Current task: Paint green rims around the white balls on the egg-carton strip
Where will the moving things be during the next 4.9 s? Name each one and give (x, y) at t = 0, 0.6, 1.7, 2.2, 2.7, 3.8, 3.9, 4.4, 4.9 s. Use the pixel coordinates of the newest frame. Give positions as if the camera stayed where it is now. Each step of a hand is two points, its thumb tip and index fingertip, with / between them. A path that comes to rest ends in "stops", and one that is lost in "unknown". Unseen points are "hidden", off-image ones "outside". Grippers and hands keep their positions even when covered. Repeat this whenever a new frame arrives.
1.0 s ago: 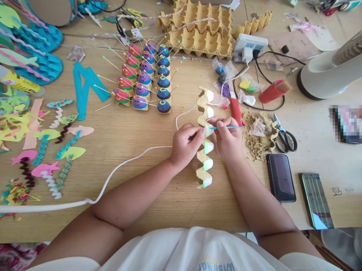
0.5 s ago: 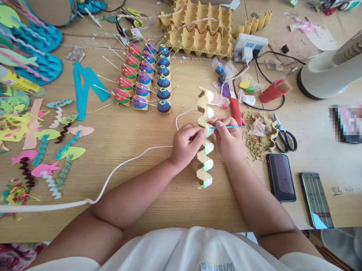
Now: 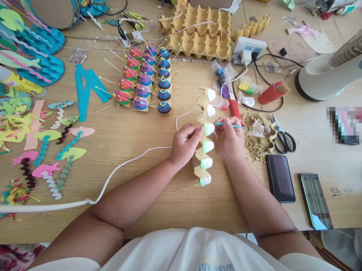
egg-carton strip with white balls: (206, 137) (203, 129) (209, 130) (212, 130) (210, 130) (210, 133) (209, 133) stops
thin blue brush: (232, 126) (229, 125) (229, 130) (231, 130) hidden (231, 134) stops
left hand: (207, 126)/(205, 135) (199, 113)/(204, 123) (209, 124)/(206, 123) (208, 126)/(205, 128) (206, 124)/(206, 127) (204, 124)/(206, 127) (205, 124)/(207, 125) (204, 121)/(203, 126) (204, 123)/(207, 124)
right hand: (225, 117)/(226, 126) (223, 116)/(217, 121) (215, 127)/(213, 124) (216, 125)/(215, 127) unknown

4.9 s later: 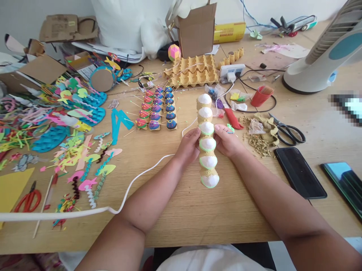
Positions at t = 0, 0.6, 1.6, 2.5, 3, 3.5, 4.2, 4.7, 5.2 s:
thin blue brush: (228, 131) (234, 127) (220, 130) stops
left hand: (201, 126)/(206, 129) (200, 122)/(204, 128) (195, 121)/(200, 130) (201, 122)/(205, 128) stops
right hand: (214, 125)/(212, 131) (220, 117)/(221, 122) (208, 131)/(213, 132) (207, 132)/(212, 135) stops

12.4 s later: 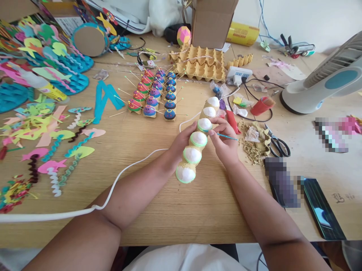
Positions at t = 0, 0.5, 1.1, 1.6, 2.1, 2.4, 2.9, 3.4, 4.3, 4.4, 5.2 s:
left hand: (200, 117)/(205, 124) (199, 116)/(205, 122) (198, 117)/(203, 126) (196, 120)/(199, 127) (196, 120)/(199, 125) (196, 119)/(200, 124) (198, 117)/(202, 124) (201, 117)/(205, 124) (202, 119)/(202, 127) (201, 119)/(202, 127) (207, 120)/(202, 130)
right hand: (209, 131)/(212, 135) (210, 130)/(212, 135) (211, 130)/(214, 135) (210, 130)/(214, 136) (211, 129)/(216, 135) (211, 129)/(215, 135) (210, 130)/(213, 135) (209, 130)/(211, 135) (203, 133)/(208, 121) (203, 133)/(207, 122) (202, 134)/(209, 125)

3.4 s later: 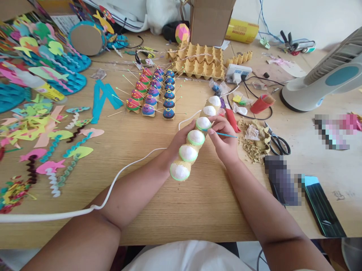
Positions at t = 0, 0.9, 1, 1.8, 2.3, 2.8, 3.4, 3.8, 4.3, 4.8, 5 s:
egg-carton strip with white balls: (200, 131) (200, 133) (201, 133) (203, 134) (203, 134) (204, 136) (206, 137) (207, 138) (207, 138) (203, 134) (202, 133)
thin blue brush: (223, 134) (223, 130) (222, 131) (221, 128) (220, 127) (219, 127) (220, 126) (221, 126) (221, 125) (222, 129) (221, 130)
left hand: (200, 116)/(204, 122) (201, 118)/(201, 126) (200, 118)/(201, 125) (206, 119)/(202, 129) (206, 121)/(204, 128) (208, 122)/(204, 128) (208, 124)/(205, 130) (208, 125)/(206, 132) (211, 126)/(207, 134) (205, 116)/(203, 127) (201, 116)/(203, 128)
right hand: (208, 129)/(211, 133) (202, 132)/(207, 120) (203, 132)/(207, 120) (202, 133)/(208, 123) (207, 130)/(209, 124) (203, 133)/(210, 126) (205, 131)/(211, 125) (205, 129)/(211, 125) (208, 126)/(212, 125) (205, 130)/(208, 120) (205, 131)/(207, 121)

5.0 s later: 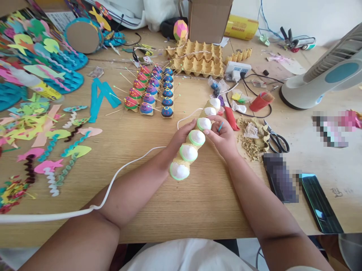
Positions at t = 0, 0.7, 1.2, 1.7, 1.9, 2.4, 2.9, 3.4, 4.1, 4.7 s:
egg-carton strip with white balls: (200, 131) (197, 130) (197, 130) (197, 130) (197, 130) (200, 132) (204, 134) stops
left hand: (200, 114)/(202, 126) (197, 114)/(201, 126) (196, 115)/(197, 126) (197, 116)/(198, 125) (196, 115)/(197, 126) (200, 116)/(198, 125) (207, 118)/(202, 129) (206, 121)/(204, 130) stops
right hand: (203, 129)/(206, 120) (205, 127)/(203, 118) (206, 129)/(203, 117) (208, 125)/(202, 119) (203, 130)/(203, 119) (201, 130)/(206, 121) (202, 131)/(207, 123) (202, 130)/(204, 122) (206, 126)/(202, 121) (212, 122)/(210, 118)

